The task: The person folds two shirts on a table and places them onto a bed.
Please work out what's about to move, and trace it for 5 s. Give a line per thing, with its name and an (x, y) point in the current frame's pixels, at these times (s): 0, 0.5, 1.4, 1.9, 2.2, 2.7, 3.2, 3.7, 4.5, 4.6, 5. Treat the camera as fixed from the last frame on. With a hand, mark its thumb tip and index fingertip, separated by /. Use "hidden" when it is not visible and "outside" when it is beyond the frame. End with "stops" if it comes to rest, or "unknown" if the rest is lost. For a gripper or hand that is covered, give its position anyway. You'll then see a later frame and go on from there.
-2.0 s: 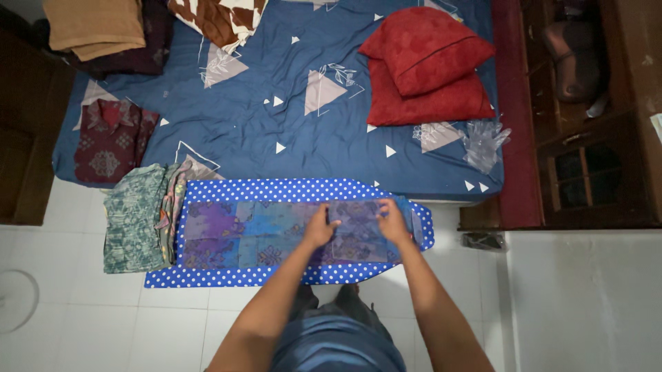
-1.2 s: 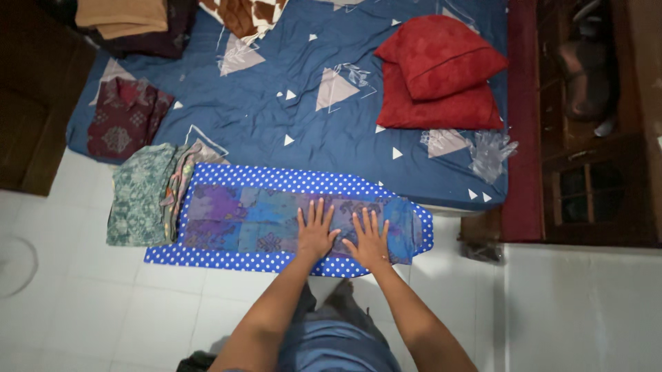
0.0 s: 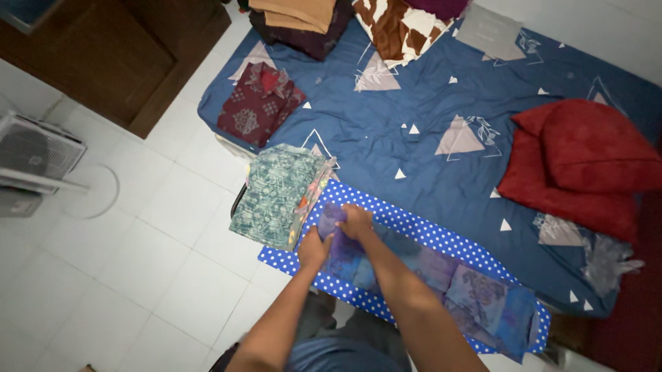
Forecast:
purple and blue shirt: (419, 274) (365, 258) (394, 265) (401, 276) (402, 269) (394, 272) (418, 264) (413, 264) (394, 253) (392, 258) (389, 261)
left hand: (333, 237)/(316, 233) (317, 219)/(303, 209) (456, 299)/(457, 291) (405, 270)/(397, 242) (407, 265)/(396, 234) (432, 326)/(442, 309) (438, 306)/(451, 292) (393, 242)/(397, 215) (386, 263)/(373, 256) (387, 267)/(378, 257) (384, 268)/(378, 251)
right hand: (337, 225)/(343, 205) (325, 202)/(326, 179) (468, 269)/(453, 261) (416, 293)/(433, 267) (422, 285)/(441, 263) (459, 275)/(446, 270) (489, 284)/(474, 272) (479, 238)/(482, 221) (427, 267)/(435, 263) (426, 269)/(429, 263) (425, 270)/(423, 256)

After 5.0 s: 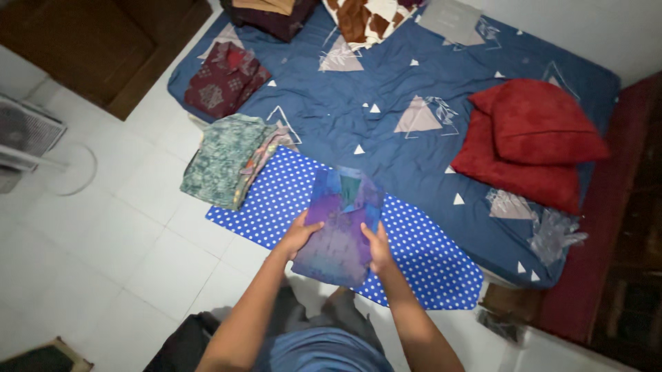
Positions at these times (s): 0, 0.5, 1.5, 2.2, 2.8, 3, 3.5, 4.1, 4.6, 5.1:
purple and blue shirt: (338, 226) (259, 195) (179, 103) (216, 79) stops
green patterned shirt: (222, 161) (222, 161) (222, 161) (222, 161) (226, 152) (228, 155) (213, 147) (239, 131) (233, 140) (219, 147)
left hand: (322, 225)/(320, 210) (210, 199)/(210, 177) (108, 82)/(110, 62) (158, 91)/(158, 82) (187, 151)/(199, 140) (195, 161)/(207, 150) (220, 153)/(220, 149) (190, 160)/(202, 131) (209, 140)/(225, 135) (169, 166)/(198, 119)
right hand: (361, 225)/(362, 214) (258, 199)/(266, 181) (154, 86)/(175, 77) (204, 98)/(222, 102) (232, 170)/(247, 173) (230, 180)/(248, 184) (192, 164)/(196, 158) (215, 146)/(228, 139) (221, 154)/(239, 154) (209, 174)/(223, 171)

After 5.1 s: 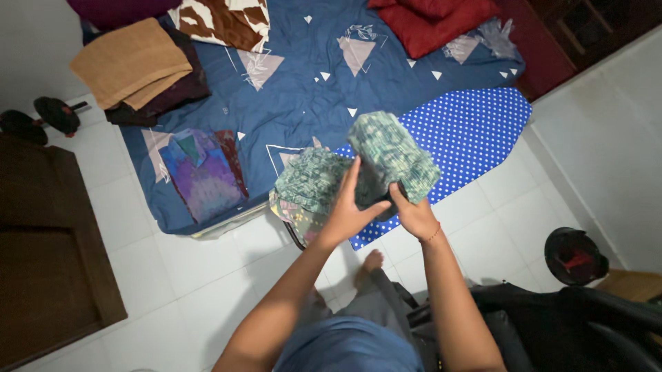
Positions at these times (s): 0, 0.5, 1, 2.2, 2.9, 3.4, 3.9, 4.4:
green patterned shirt: (367, 167) (395, 165) (369, 190) (398, 141) (419, 124) (392, 91) (392, 142) (386, 147)
left hand: (384, 202)/(355, 157) (315, 189)/(290, 200) (329, 181)/(323, 174) (332, 142)/(327, 125) (375, 142)/(361, 124) (446, 87)/(435, 55) (489, 136)/(484, 126) (336, 174)/(332, 199)
right hand: (394, 185)/(390, 177) (478, 151)/(484, 135) (419, 157)/(419, 145) (469, 59)/(470, 60) (513, 10)/(511, 13) outside (485, 90)/(486, 101) (464, 173)/(464, 172)

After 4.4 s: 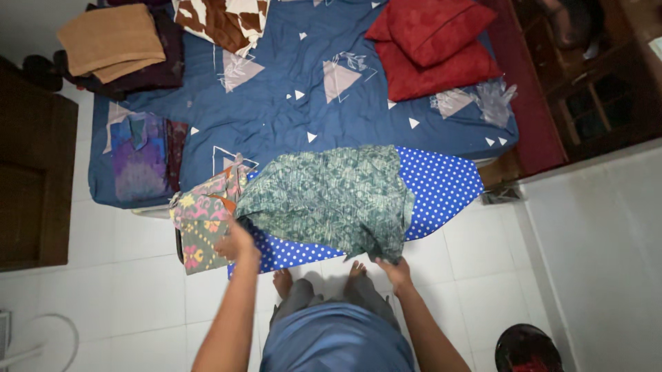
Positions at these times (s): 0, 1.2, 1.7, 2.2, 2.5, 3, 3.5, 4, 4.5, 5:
green patterned shirt: (326, 198) (338, 202) (334, 208) (356, 122) (362, 145) (344, 209) (344, 205) (339, 188) (332, 184) (330, 147)
left hand: (236, 211)/(227, 234) (268, 253)/(257, 250) (266, 263)/(260, 257) (224, 121)/(189, 88) (234, 199)/(227, 182) (256, 274)/(259, 259) (242, 271)/(252, 254) (234, 201)/(232, 208) (250, 223)/(243, 216) (234, 161)/(228, 160)
right hand: (375, 257)/(383, 254) (415, 239)/(419, 230) (425, 212)/(426, 206) (502, 101)/(511, 80) (488, 183)/(486, 168) (433, 256)/(429, 252) (459, 260)/(440, 244) (447, 171)/(441, 179) (422, 191)/(427, 188) (465, 125)/(466, 123)

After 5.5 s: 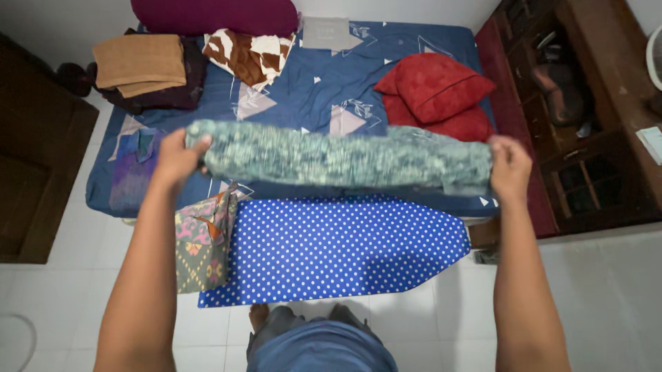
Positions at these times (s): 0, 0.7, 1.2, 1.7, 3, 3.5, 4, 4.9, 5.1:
green patterned shirt: (341, 160) (335, 241) (334, 243) (332, 236) (322, 233) (320, 235) (322, 237) (341, 235) (339, 234)
left hand: (210, 142)/(210, 141) (238, 263)/(232, 256) (243, 289)/(243, 261) (228, 267)/(234, 254) (346, 257)/(346, 243) (366, 239)/(355, 230) (372, 228)/(365, 228) (368, 252)/(375, 248) (333, 228)/(338, 218)
right hand: (496, 148)/(495, 143) (428, 279)/(430, 275) (383, 287)/(380, 276) (395, 277)/(393, 276) (403, 251)/(413, 234) (412, 234)/(418, 224) (390, 206)/(400, 204) (433, 270)/(421, 264) (423, 229)/(422, 221)

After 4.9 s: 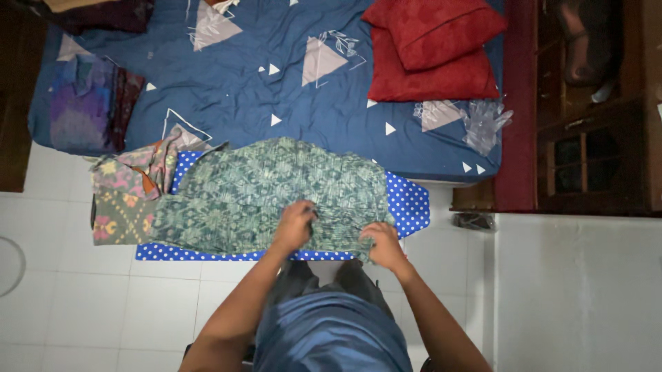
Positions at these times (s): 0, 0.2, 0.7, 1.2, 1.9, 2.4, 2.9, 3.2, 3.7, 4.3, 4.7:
left hand: (304, 222)/(312, 218) (270, 191)/(276, 181) (220, 157)/(208, 144) (200, 144)/(203, 145) (266, 153)/(276, 142) (268, 159)/(267, 157) (247, 145)/(238, 135) (217, 161)/(222, 149) (171, 184)/(178, 171) (182, 136)/(167, 129) (213, 159)/(207, 143)
right hand: (375, 246)/(362, 239) (373, 201)/(375, 193) (364, 157)/(385, 160) (373, 151)/(374, 153) (376, 156)/(382, 143) (375, 157)/(382, 144) (386, 157)/(392, 146) (390, 161)/(395, 149) (391, 168)/(395, 157) (378, 134)/(385, 122) (378, 142)/(384, 133)

